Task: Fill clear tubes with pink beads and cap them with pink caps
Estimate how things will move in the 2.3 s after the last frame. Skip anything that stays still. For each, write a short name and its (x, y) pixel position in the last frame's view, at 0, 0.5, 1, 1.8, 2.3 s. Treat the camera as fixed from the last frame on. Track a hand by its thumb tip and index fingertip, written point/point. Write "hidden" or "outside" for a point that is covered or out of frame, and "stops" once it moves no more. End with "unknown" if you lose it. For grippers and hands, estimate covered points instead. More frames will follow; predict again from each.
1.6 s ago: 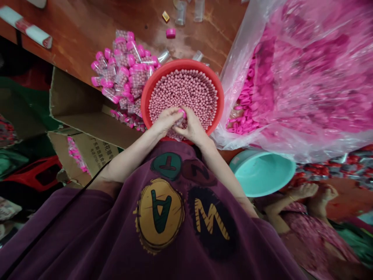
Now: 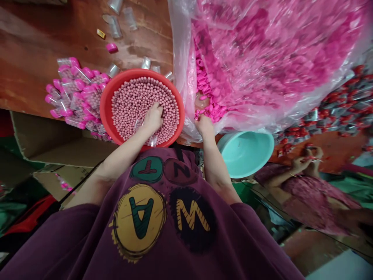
clear tube of pink beads: (160, 114) (154, 109) (149, 108) (149, 110) (149, 113)
small bunch of pink caps: (202, 117) (199, 99) (150, 102) (148, 106) (150, 107)
left hand: (159, 117)/(163, 116) (157, 113)/(160, 109) (154, 101)/(159, 110) (156, 112)/(156, 114) (158, 112)/(158, 116)
right hand: (197, 119)/(197, 119) (194, 102)/(195, 103) (154, 104)/(151, 98) (152, 109)/(153, 107) (155, 111)/(154, 113)

